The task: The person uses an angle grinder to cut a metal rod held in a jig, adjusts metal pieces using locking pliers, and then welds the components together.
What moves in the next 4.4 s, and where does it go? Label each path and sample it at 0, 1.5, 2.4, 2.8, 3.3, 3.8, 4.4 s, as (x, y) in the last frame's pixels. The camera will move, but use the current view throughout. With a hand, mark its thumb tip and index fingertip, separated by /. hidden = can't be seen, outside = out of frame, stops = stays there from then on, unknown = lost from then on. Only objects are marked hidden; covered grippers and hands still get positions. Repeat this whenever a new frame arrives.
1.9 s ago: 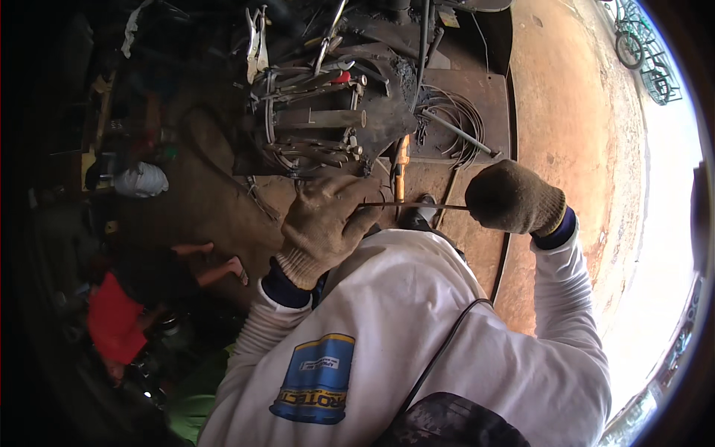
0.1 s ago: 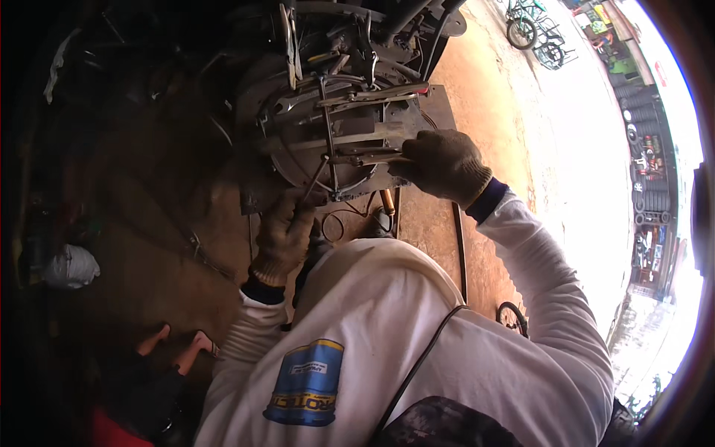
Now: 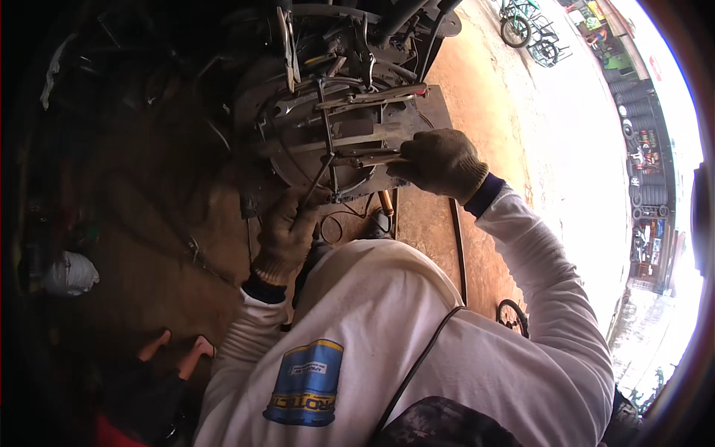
thin metal rod: (317, 178) (423, 141) (254, 212) (232, 207) (206, 201) (239, 185) (234, 176)
silver locking pliers: (371, 159) (428, 115) (305, 275) (300, 238) (289, 188) (303, 173) (303, 173)
left hand: (316, 202)/(320, 198) (424, 172)/(432, 153) (270, 219)/(277, 198) (250, 239)/(253, 221) (230, 205)/(234, 194) (260, 185)/(264, 170) (253, 184)/(260, 170)
right hand: (394, 168)/(408, 161) (400, 182)/(449, 99) (304, 251)/(269, 226) (308, 253)/(308, 195) (279, 189)/(244, 210) (314, 173)/(286, 172) (281, 181)/(274, 155)

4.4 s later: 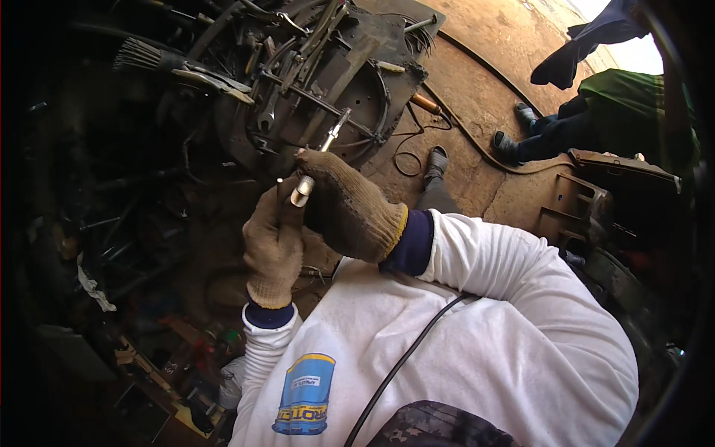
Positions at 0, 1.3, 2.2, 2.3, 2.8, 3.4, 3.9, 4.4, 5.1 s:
thin metal rod: (278, 206) (281, 203) (288, 206) (288, 206) (293, 217) (240, 226) (221, 202) (353, 39) (400, 40)
silver locking pliers: (322, 152) (318, 161) (324, 159) (324, 155) (325, 157) (320, 170) stops
left hand: (298, 197)/(294, 181) (305, 234)/(283, 178) (322, 224)/(294, 183) (321, 222)/(292, 185) (307, 221)/(289, 184) (268, 226)/(263, 196) (257, 178)/(232, 169) (369, 38)/(381, 38) (430, 94)/(412, 75)
right hand: (311, 176)/(287, 162) (285, 174)/(289, 179) (292, 198)/(287, 176) (288, 196)/(288, 176) (284, 177)/(286, 180) (365, 139)/(360, 146) outside (433, 110)/(407, 102) (416, 77)/(417, 90)

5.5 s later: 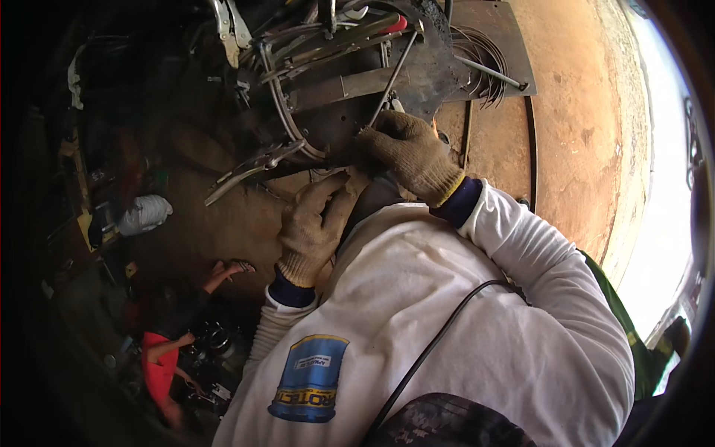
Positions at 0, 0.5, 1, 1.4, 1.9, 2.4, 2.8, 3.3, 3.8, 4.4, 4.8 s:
thin metal rod: (392, 80) (368, 85) (357, 79) (361, 88) (364, 82) (353, 77) (349, 76) (354, 79) (359, 77) stops
left hand: (343, 195)/(342, 177) (334, 184)/(330, 172) (342, 173)/(327, 166) (347, 176)/(338, 166) (348, 172)/(336, 153) (345, 146)/(337, 123) (342, 158)/(339, 133) (359, 201)/(362, 188) (354, 202)/(356, 187) (345, 174)/(338, 154) (347, 158)/(336, 123)
right hand: (363, 133)/(357, 138) (349, 130)/(348, 135) (340, 133)/(338, 135) (348, 145)/(344, 146) (354, 156)/(346, 146) (340, 142)/(336, 132) (343, 136)/(338, 126) (341, 134)/(337, 131) (351, 134)/(344, 127) (358, 149)/(346, 135) (355, 144)/(352, 141)

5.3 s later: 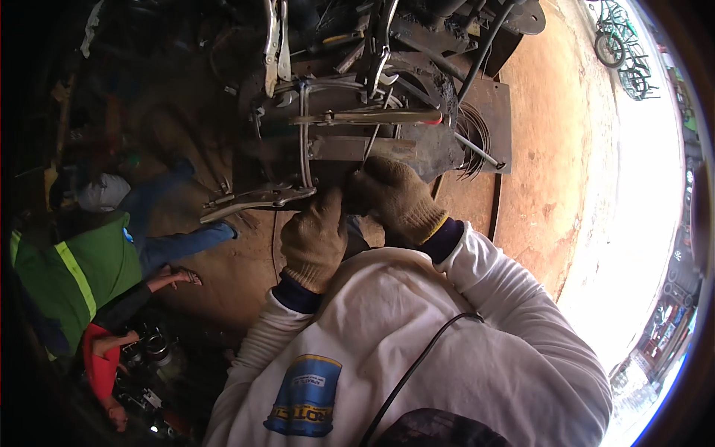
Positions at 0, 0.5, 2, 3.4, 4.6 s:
thin metal rod: (375, 132) (372, 129) (370, 131) (448, 201) (457, 123)
left hand: (337, 217)/(337, 185) (336, 214)/(334, 180) (327, 258)/(326, 247) (336, 251)/(318, 222) (463, 184)/(450, 159)
right hand: (356, 181)/(351, 177) (352, 177)/(344, 176) (354, 172)/(351, 160) (415, 225)/(397, 211) (477, 164)/(468, 156)

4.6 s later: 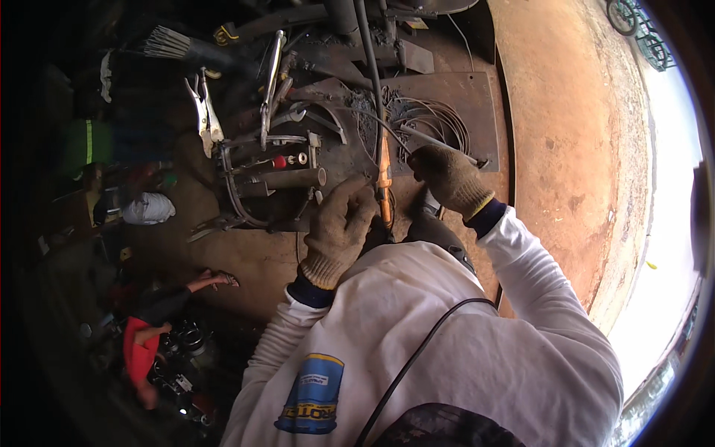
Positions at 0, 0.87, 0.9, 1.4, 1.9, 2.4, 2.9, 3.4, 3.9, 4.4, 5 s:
thin metal rod: (393, 134) hidden hidden hidden hidden hidden hidden hidden (373, 165) (367, 157) (372, 149)
silver metal pipe: (438, 144) (438, 144) (438, 144) (438, 144) (438, 144) (438, 144) (438, 144) (438, 144) (426, 137) (427, 132) (418, 197)
left hand: (374, 202)/(365, 178) (376, 165)/(369, 126) (376, 166)/(369, 126) (374, 171)/(369, 128) (373, 172)/(369, 130) (377, 170)/(370, 135) (372, 164)/(369, 138) (365, 162)/(368, 133) (352, 153)/(365, 133) (345, 150)/(364, 131) (347, 142)/(367, 127)
right hand: (419, 173)/(411, 165) (378, 160)/(378, 155) (378, 160)/(377, 154) (377, 161)/(378, 155) (376, 160)/(372, 154) (381, 166)/(371, 146) (377, 168)/(370, 152) (374, 169)/(367, 160) (433, 149)/(440, 140) (448, 149)/(449, 146) (436, 233)/(438, 213)

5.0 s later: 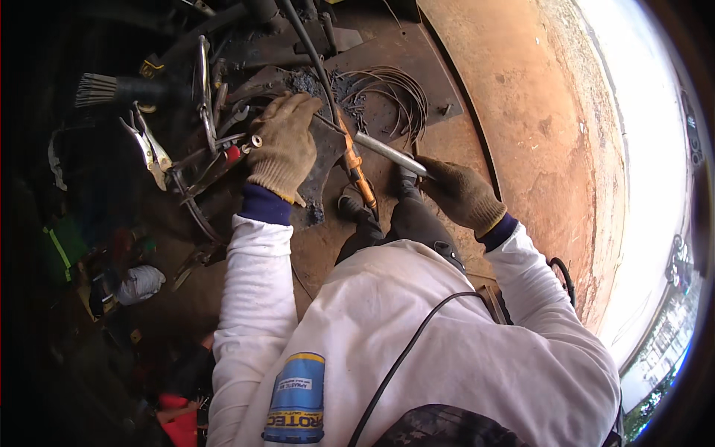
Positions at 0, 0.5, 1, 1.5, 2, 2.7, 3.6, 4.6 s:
thin metal rod: (327, 122) (323, 116) (305, 105) (305, 109) (302, 115) hidden hidden hidden
silver metal pipe: (393, 155) (370, 148) (343, 136) (335, 145) (328, 156) (330, 152) (333, 142) (323, 156)
left hand: (299, 124)/(315, 101) (302, 121)/(316, 100) (286, 117)/(294, 85) (286, 115)/(301, 101) (288, 112)/(296, 102) (290, 111)/(300, 101) (286, 108)/(299, 97) (288, 112)/(300, 104)
right hand: (426, 185)/(420, 165) (401, 185)/(393, 159) (367, 178)/(365, 151) (357, 188)/(357, 160) (339, 200)/(345, 173) (347, 191)/(338, 176) (354, 184)/(348, 162) (333, 198)/(335, 177)

